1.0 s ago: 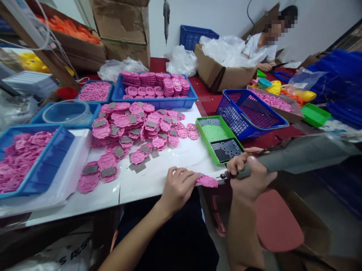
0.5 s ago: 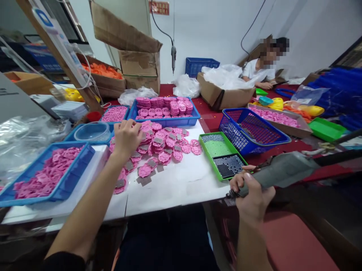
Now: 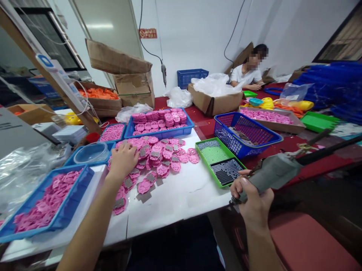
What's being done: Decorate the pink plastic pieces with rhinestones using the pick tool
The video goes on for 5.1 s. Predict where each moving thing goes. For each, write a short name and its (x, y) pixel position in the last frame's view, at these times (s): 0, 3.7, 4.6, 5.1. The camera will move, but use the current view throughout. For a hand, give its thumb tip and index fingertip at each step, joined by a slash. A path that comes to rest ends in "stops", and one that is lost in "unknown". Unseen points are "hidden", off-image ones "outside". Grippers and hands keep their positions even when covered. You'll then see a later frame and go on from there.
grey electric screwdriver: (270, 176) (277, 185) (292, 153) (276, 151)
small grey plate: hidden (157, 206) (163, 202) (196, 193)
left hand: (138, 151)/(137, 151) (158, 209)/(160, 201) (166, 207)/(165, 195) (194, 195)/(200, 196)
right hand: (240, 176)/(241, 173) (257, 187)/(253, 180) (257, 153)/(257, 153) (249, 153)/(250, 153)

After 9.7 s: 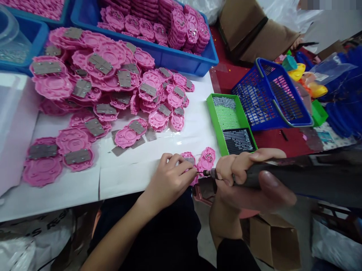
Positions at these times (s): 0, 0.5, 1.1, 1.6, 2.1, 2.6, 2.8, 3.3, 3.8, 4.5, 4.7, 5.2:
grey electric screwdriver: (300, 173) (292, 158) (298, 155) (289, 153) (286, 154) outside outside (348, 144) outside outside outside outside
pink plastic piece: (190, 168) (190, 169) (190, 168) (191, 168) (192, 169) (191, 170) (193, 171) (183, 172) (187, 158) (185, 160) stops
small grey plate: (189, 160) (186, 161) (187, 160) hidden hidden hidden hidden (176, 172) (183, 164) stops
left hand: (195, 173)/(196, 173) (190, 166)/(195, 161) (187, 167)/(194, 162) (189, 166)/(193, 161) (188, 164)/(193, 162) (189, 165)/(193, 162) (189, 167)/(191, 161) (167, 181)/(177, 169) (185, 176)/(190, 169) (214, 184)/(222, 182) (212, 185)/(219, 183) (206, 188)/(215, 184)
right hand: (266, 174)/(262, 163) (246, 153)/(244, 148) (245, 154)/(244, 147) (236, 151)/(237, 147) (226, 152)/(228, 149) (280, 156)/(278, 147) (318, 146)/(316, 142) (296, 133)/(296, 138) (315, 141)/(315, 139) outside outside (342, 215)/(333, 201)

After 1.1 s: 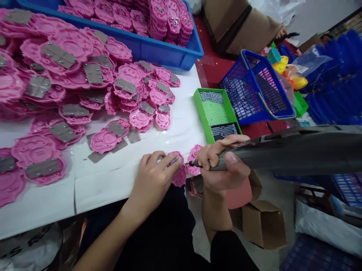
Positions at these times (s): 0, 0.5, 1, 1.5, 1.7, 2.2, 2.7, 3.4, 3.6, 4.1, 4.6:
grey electric screwdriver: (280, 152) (271, 151) (268, 152) (342, 159) (361, 153) (325, 135) (359, 147) outside outside (360, 224) (312, 175)
pink plastic piece: (178, 169) (179, 169) (179, 169) (179, 171) (181, 171) (170, 174) (173, 159) stops
small grey plate: (174, 160) hidden hidden hidden hidden (162, 174) (168, 165) (166, 167) (166, 167) (166, 167) (171, 167)
left hand: (176, 167)/(183, 161) (177, 167)/(182, 160) (177, 164)/(181, 162) (177, 165)/(182, 161) (177, 167)/(179, 161) (153, 185)/(163, 171) (173, 178)/(177, 170) (202, 184)/(209, 181) (200, 185)/(206, 182) (194, 188)/(202, 184) (164, 179)/(171, 177)
right hand: (228, 153)/(227, 146) (219, 150)/(221, 146) (208, 152)/(212, 149) (263, 153)/(261, 144) (299, 139)/(297, 135) (279, 126)/(279, 131) (296, 134)/(296, 131) (352, 219)/(357, 207) (350, 226)/(350, 211) (323, 217)/(314, 202) (259, 165)/(258, 156)

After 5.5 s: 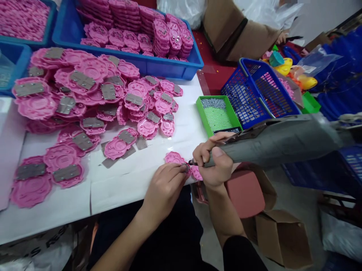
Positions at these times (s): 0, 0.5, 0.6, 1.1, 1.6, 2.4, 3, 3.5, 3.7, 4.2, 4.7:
grey electric screwdriver: (266, 145) (246, 133) (245, 133) (329, 171) (361, 208) (267, 153) (266, 149) (259, 149) (255, 149) (255, 150) (265, 152)
left hand: (186, 176)/(190, 174) (186, 177)/(190, 175) (187, 176)/(190, 175) (188, 176)/(189, 177) (199, 184)/(199, 184) (187, 174)/(186, 168) stops
right hand: (213, 143)/(214, 141) (194, 142)/(203, 141) (195, 144)/(200, 140) (251, 166)/(244, 159) (271, 196)/(257, 185) (204, 154)/(211, 151) (209, 152)/(213, 147) unknown

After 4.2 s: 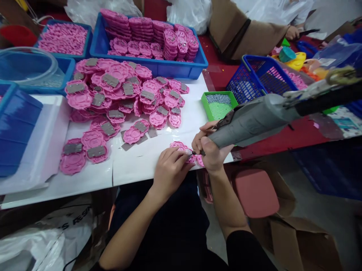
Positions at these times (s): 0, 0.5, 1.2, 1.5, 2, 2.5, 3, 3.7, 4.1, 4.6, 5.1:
grey electric screwdriver: (246, 125) (252, 123) (254, 124) (242, 118) (252, 123) (262, 129) (338, 121) (319, 115) (317, 142) (313, 157) (299, 155)
pink plastic piece: (182, 151) (181, 151) (180, 151) (179, 152) (185, 158) (187, 160) (193, 161) (190, 154) (195, 164) (191, 158) (193, 162)
small grey plate: hidden hidden hidden hidden (185, 159) (188, 160) (192, 162) (194, 159) stops
left hand: (194, 161)/(190, 156) (192, 161)/(191, 155) (191, 162)/(190, 158) (192, 162)/(187, 156) (189, 163)/(188, 154) (194, 162)/(189, 158) (197, 162)/(193, 153) (191, 157)/(195, 151) (192, 161)/(194, 158) (202, 171)/(207, 169) (204, 168)/(202, 160)
right hand: (200, 133)/(204, 130) (204, 146)/(203, 136) (205, 133)/(208, 129) (199, 132)/(201, 129) unknown

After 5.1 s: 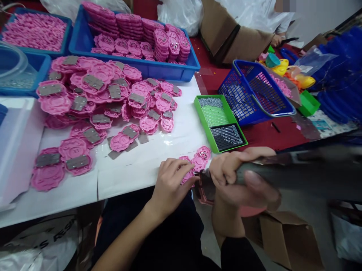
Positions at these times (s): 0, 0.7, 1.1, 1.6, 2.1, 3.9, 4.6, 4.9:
grey electric screwdriver: (294, 172) (251, 134) (238, 133) (314, 156) (346, 173) hidden (309, 118) (302, 117)
pink plastic piece: (186, 169) (187, 173) (188, 173) (189, 173) (162, 156) hidden hidden hidden
small grey plate: hidden hidden hidden hidden hidden hidden (169, 168) (163, 163)
left hand: (198, 175)/(196, 167) (186, 169)/(189, 153) (186, 168)/(188, 158) (190, 168)/(189, 167) (164, 150)/(167, 148) (147, 147)/(151, 141) (168, 182)/(180, 172) (156, 175)/(168, 164)
right hand: (252, 172)/(249, 165) (208, 141)/(209, 139) (195, 152)/(196, 143) (273, 151)/(271, 140) (282, 166)/(283, 157) unknown

